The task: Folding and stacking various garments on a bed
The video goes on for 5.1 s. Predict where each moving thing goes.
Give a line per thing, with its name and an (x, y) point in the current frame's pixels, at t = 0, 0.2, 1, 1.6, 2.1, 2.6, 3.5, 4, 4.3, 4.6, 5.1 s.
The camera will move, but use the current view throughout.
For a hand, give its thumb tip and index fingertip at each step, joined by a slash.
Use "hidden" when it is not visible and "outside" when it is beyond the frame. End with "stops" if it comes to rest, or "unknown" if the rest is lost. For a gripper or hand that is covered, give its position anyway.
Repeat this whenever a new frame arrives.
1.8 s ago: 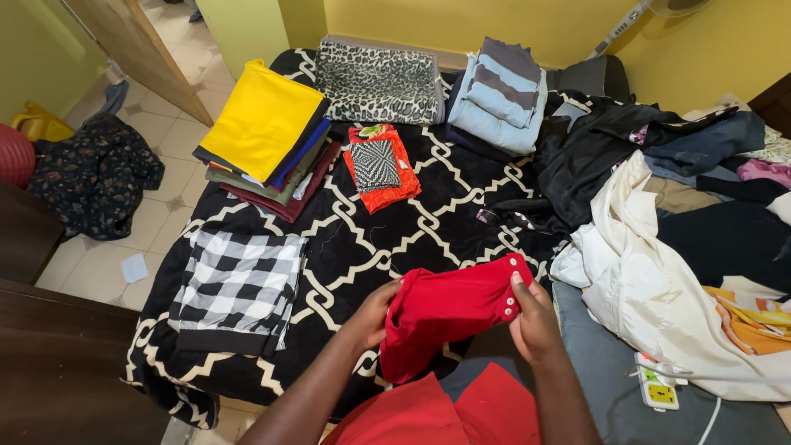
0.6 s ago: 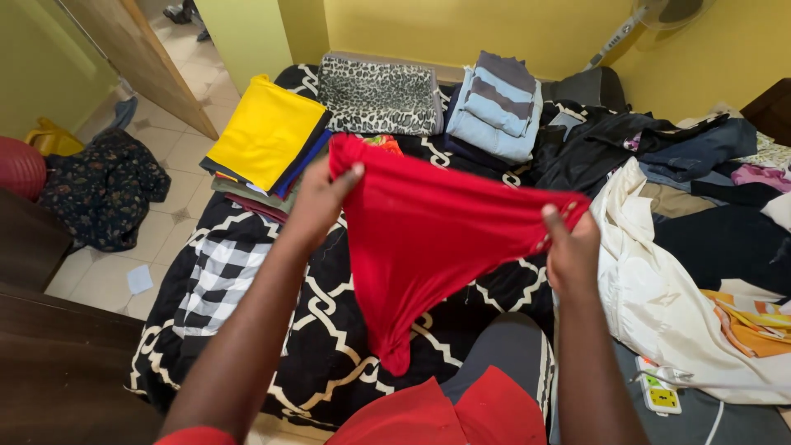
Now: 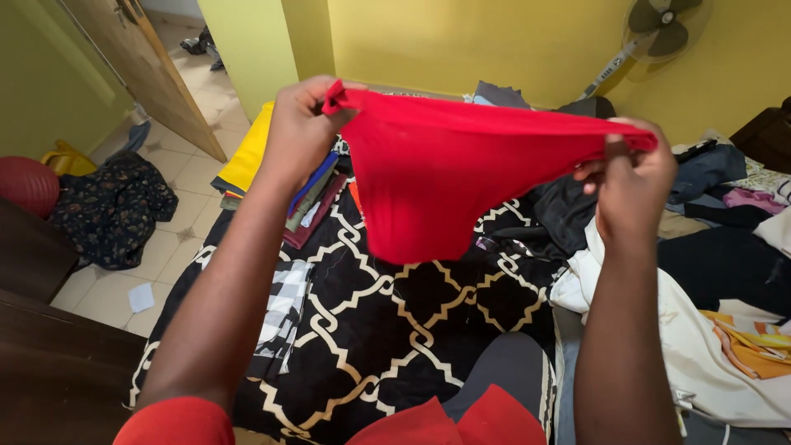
red garment with white snaps: (445, 167) (476, 157) (462, 159) (407, 302) (407, 320) (413, 313) (419, 282) (420, 277) (423, 275) (417, 304) (397, 330)
left hand: (358, 106)/(368, 97) (364, 102)/(367, 94) (389, 99)/(391, 80) (322, 353)/(328, 347) (330, 338)/(346, 332) (374, 292)/(365, 283) (357, 261)/(359, 262) (349, 221)/(347, 217) (339, 237)/(344, 233) (341, 257)/(348, 253) (338, 260)/(346, 254)
right hand: (613, 131)/(613, 127) (656, 122)/(652, 118) (609, 128)/(615, 123) (489, 392)/(482, 383) (469, 364)/(465, 362) (461, 321)/(468, 319) (478, 290)/(483, 290) (510, 268)/(525, 258) (506, 280)/(511, 279) (497, 305)/(498, 302) (475, 315)/(475, 311)

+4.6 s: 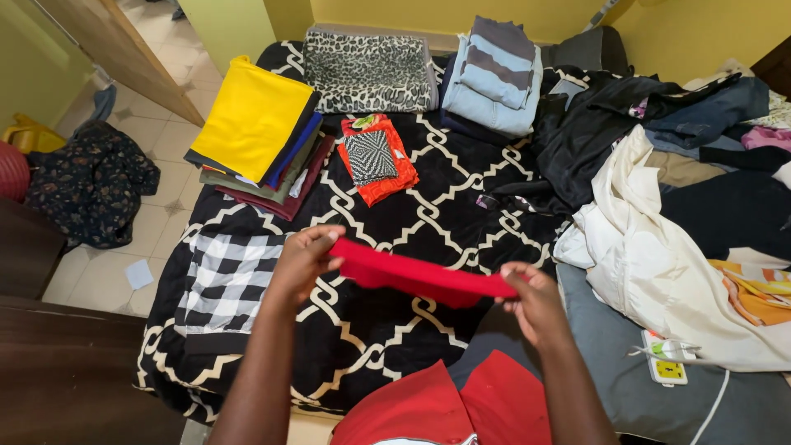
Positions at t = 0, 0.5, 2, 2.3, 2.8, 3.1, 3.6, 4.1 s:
red garment with white snaps: (420, 277) (401, 303) (403, 312) (398, 312) (409, 302) (433, 299) (427, 306) (397, 326)
left hand: (336, 233)/(344, 227) (334, 233)/(342, 226) (369, 301)/(353, 288) (361, 306)/(359, 294) (386, 280)/(377, 258) (446, 322)/(442, 284) (399, 313)/(410, 309) (382, 297)/(398, 306)
right hand: (505, 273)/(505, 269) (481, 281)/(480, 277) (441, 330)/(447, 324) (434, 312)/(450, 309) (434, 305)/(438, 302) (438, 299)/(437, 300) (429, 306)/(428, 292) (408, 372)/(393, 350)

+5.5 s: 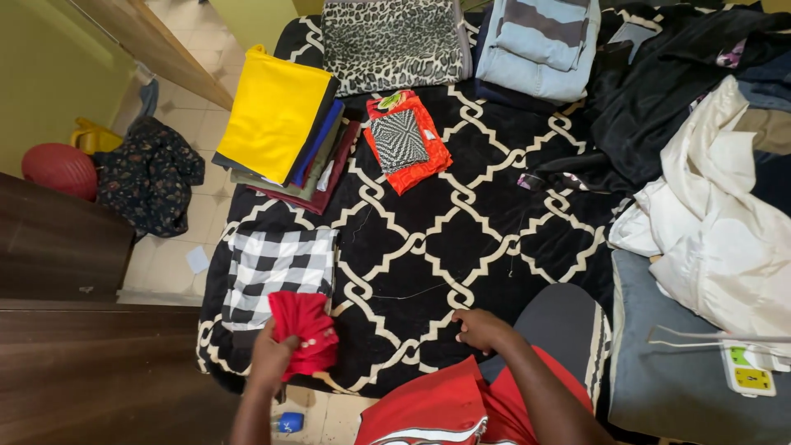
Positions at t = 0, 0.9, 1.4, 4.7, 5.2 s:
red garment with white snaps: (304, 331) (404, 158) (407, 135) stops
left hand: (299, 339)/(298, 317) (401, 158)/(393, 130) (372, 160)/(360, 156) unknown
right hand: (458, 337)/(452, 321) (470, 315)/(468, 312) (473, 310)/(470, 312) outside outside

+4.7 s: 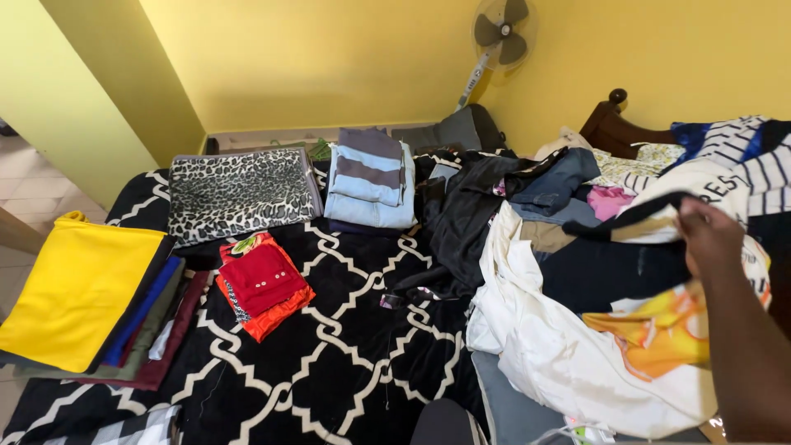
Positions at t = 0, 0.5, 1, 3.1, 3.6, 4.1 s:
black garment: (643, 216) (622, 112) (391, 299) hidden hidden outside
white shirt with orange flame print: (686, 290) (619, 264) outside (707, 273) (587, 265) (587, 265)
cream white jacket: (562, 340) (562, 340) (562, 340) (545, 361) (554, 332) (574, 251)
right hand: (680, 211)/(684, 205) (656, 55)/(634, 51) (504, 275)/(460, 289) (516, 324)/(518, 330) (532, 318)/(532, 320) (484, 296)/(483, 284)

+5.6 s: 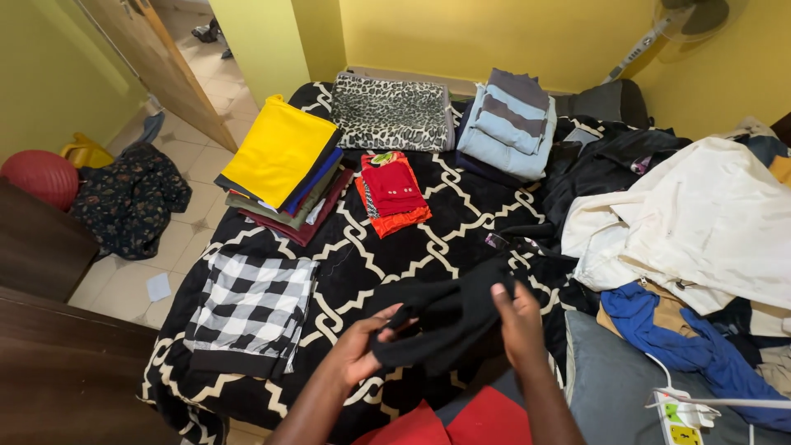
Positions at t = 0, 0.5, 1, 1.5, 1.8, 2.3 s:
black garment: (442, 321) (436, 332) (438, 347) (422, 317) (412, 307) (430, 318)
left hand: (392, 325)/(401, 308) (431, 360)/(409, 301) (404, 342)/(423, 329) (404, 296)/(403, 288) (352, 291)/(347, 278) (355, 294)/(334, 304)
right hand: (496, 287)/(489, 280) (452, 331)/(445, 324) (456, 340)/(454, 336) (463, 312)/(453, 284) (505, 309)/(492, 283) (487, 306)/(477, 305)

